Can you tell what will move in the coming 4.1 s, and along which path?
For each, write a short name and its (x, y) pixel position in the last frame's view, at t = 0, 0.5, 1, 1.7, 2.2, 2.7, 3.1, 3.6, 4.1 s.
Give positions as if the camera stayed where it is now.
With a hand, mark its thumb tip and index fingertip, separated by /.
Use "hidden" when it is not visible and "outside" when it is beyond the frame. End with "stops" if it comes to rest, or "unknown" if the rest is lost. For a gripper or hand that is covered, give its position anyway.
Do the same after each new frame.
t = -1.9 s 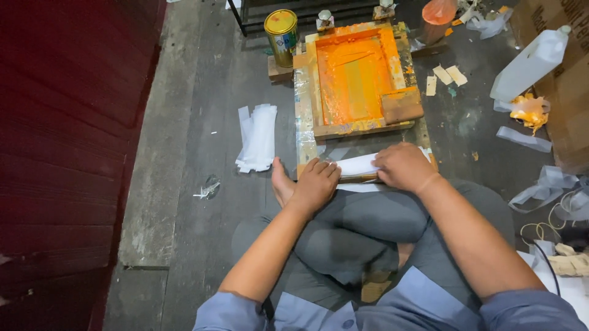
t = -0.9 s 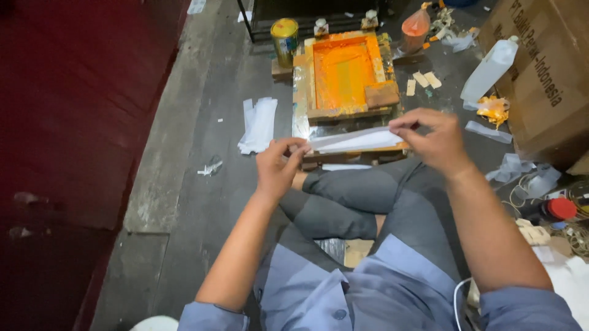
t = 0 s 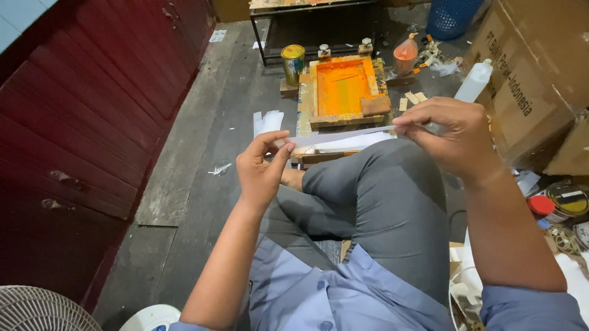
translucent white strip: (339, 135) (343, 143) (351, 138) (391, 173) (385, 183) (375, 134) (364, 113) (341, 88) (335, 55)
left hand: (291, 148)/(287, 136) (293, 155)/(287, 143) (291, 153)/(284, 140) (313, 162)/(319, 150) (323, 159)/(326, 148) (309, 133)/(304, 126) (296, 116)/(296, 107) (290, 86)/(290, 76) (294, 65)/(289, 58)
right hand: (401, 131)/(398, 121) (415, 136)/(413, 129) (421, 132)/(424, 122) (482, 155)/(487, 155) (452, 142)/(454, 139) (458, 114)/(456, 112) (437, 99)/(437, 93) (397, 66)/(392, 61) (374, 44)/(375, 34)

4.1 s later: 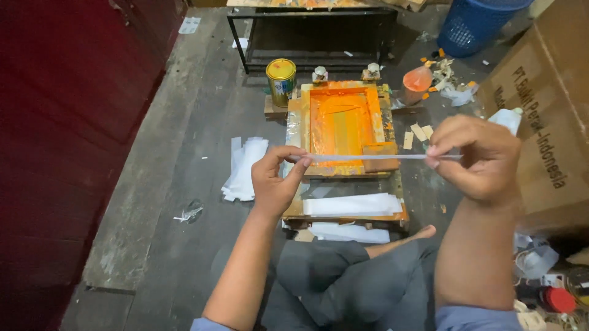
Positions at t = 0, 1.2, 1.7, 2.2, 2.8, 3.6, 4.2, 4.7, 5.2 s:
translucent white strip: (368, 157) (332, 158) (332, 154) (336, 150) (328, 152) (330, 172) (342, 149) (344, 144) (335, 142)
wooden screen printing frame with orange ink: (345, 126) (345, 126) (345, 126) (345, 126) (341, 120) (343, 103) (345, 84) stops
left hand: (308, 162)/(302, 154) (301, 185)/(298, 179) (304, 184)/(300, 179) (307, 182)/(303, 177) (307, 181)/(303, 176) (289, 195)/(284, 188) (331, 179)/(328, 163) (347, 187)/(339, 175) (348, 183)/(340, 172)
right hand: (431, 160)/(438, 155) (361, 140)/(361, 126) (359, 137)/(360, 125) (356, 133)/(360, 124) (362, 176)/(361, 148) (373, 138)/(375, 115) (377, 102)/(382, 78) (375, 103)/(379, 79) (371, 108)/(372, 85)

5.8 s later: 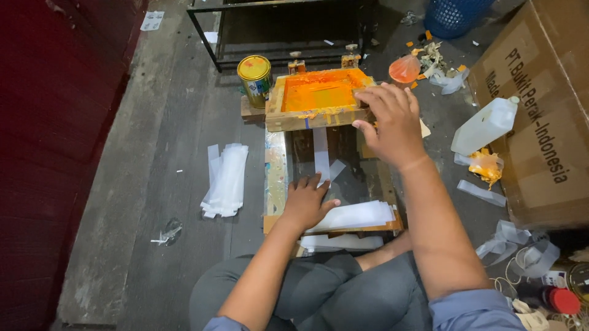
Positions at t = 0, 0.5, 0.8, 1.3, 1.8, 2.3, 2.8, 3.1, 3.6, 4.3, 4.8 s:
translucent white strip: (321, 154) (323, 154) (322, 153) (325, 170) hidden hidden hidden hidden hidden hidden hidden
wooden screen printing frame with orange ink: (323, 96) (323, 95) (324, 97) (325, 111) (326, 128) stops
wooden squeegee: hidden hidden hidden hidden (356, 162) (360, 159) (318, 131) (320, 145) (323, 153) (327, 155) (325, 140)
left hand: (338, 199)/(327, 183) (339, 198)/(327, 181) (338, 195)/(328, 179) (289, 205)/(291, 194) (271, 183)/(274, 192) (271, 183)/(274, 189) (264, 181)/(269, 187) (265, 182)/(268, 188) (269, 181)/(270, 187) stops
right hand: (355, 123)/(356, 96) (355, 125)/(356, 98) (355, 127)/(356, 99) (361, 152)/(356, 124) (355, 185)/(348, 165) (355, 164)/(354, 150) (316, 127)/(315, 124) (321, 143)/(317, 139) (317, 149)/(320, 145) (327, 149)/(326, 149) (327, 133)/(326, 134)

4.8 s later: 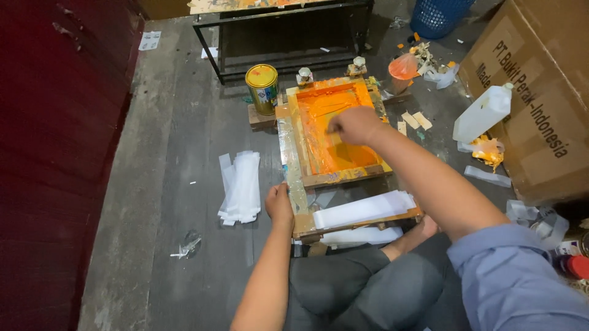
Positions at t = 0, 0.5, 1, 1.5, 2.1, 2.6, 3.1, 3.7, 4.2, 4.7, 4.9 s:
wooden screen printing frame with orange ink: (337, 130) (337, 130) (337, 130) (337, 130) (337, 130) (337, 130) (337, 130) (343, 129) (346, 125) (351, 113) (349, 110)
wooden squeegee: (339, 139) (337, 140) (344, 164) (327, 121) (342, 167) (391, 148) (381, 162) (382, 161) (389, 154) (405, 123) (404, 118)
right hand: (341, 132)/(339, 133) (337, 137)/(334, 132) (349, 166)/(347, 166) (334, 121)/(326, 115) (348, 166)/(346, 167) (393, 152)/(382, 141) (382, 173)/(372, 152) (377, 181)/(374, 153) (382, 173)/(378, 150) (388, 150)/(389, 131) (385, 143)/(388, 123)

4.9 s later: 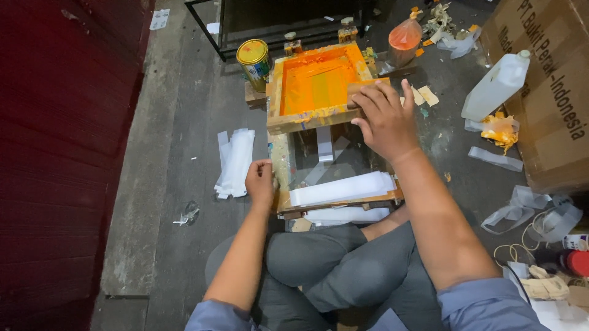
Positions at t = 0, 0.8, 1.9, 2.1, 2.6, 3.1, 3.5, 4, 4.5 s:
translucent white strip: (324, 143) (335, 128) (313, 165) (309, 157) (302, 148) (295, 145) (291, 154) (305, 152) (304, 156)
wooden screen printing frame with orange ink: (320, 85) (324, 78) (325, 96) (326, 99) (326, 103) stops
wooden squeegee: (366, 92) (369, 83) (365, 118) (364, 127) (362, 136) (373, 134) stops
left hand: (270, 163)/(270, 162) (325, 164)/(332, 150) (280, 179)/(278, 173) (280, 178)/(277, 172) (284, 176)/(278, 168) (292, 176)/(286, 171) (292, 178)/(288, 173) stops
right hand: (353, 120)/(354, 98) (354, 109)/(357, 83) (359, 141)/(355, 111) (357, 150)/(350, 118) (357, 155)/(347, 122) (301, 174)/(299, 168) (301, 165)/(300, 163) (316, 144)/(317, 143) (333, 131)/(333, 128)

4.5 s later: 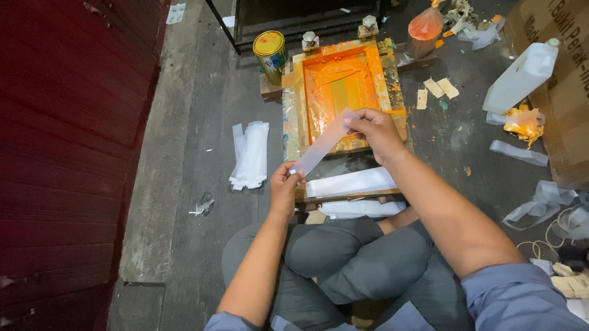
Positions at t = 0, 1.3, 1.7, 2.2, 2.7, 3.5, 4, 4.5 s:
translucent white strip: (323, 144) (260, 153) (248, 153) (250, 155) (248, 155) hidden hidden hidden
left hand: (302, 174)/(301, 163) (246, 180)/(248, 173) (256, 184)/(252, 180) (257, 183)/(253, 175) (258, 180)/(252, 177) (280, 174)/(272, 161) (334, 201)/(325, 183) (329, 199)/(326, 186)
right hand: (348, 123)/(348, 120) (275, 133)/(272, 130) (255, 126)/(252, 127) (255, 151)/(250, 138) (253, 158)/(242, 142) (339, 173)/(334, 162) (373, 180)/(368, 171) (373, 191)/(363, 177)

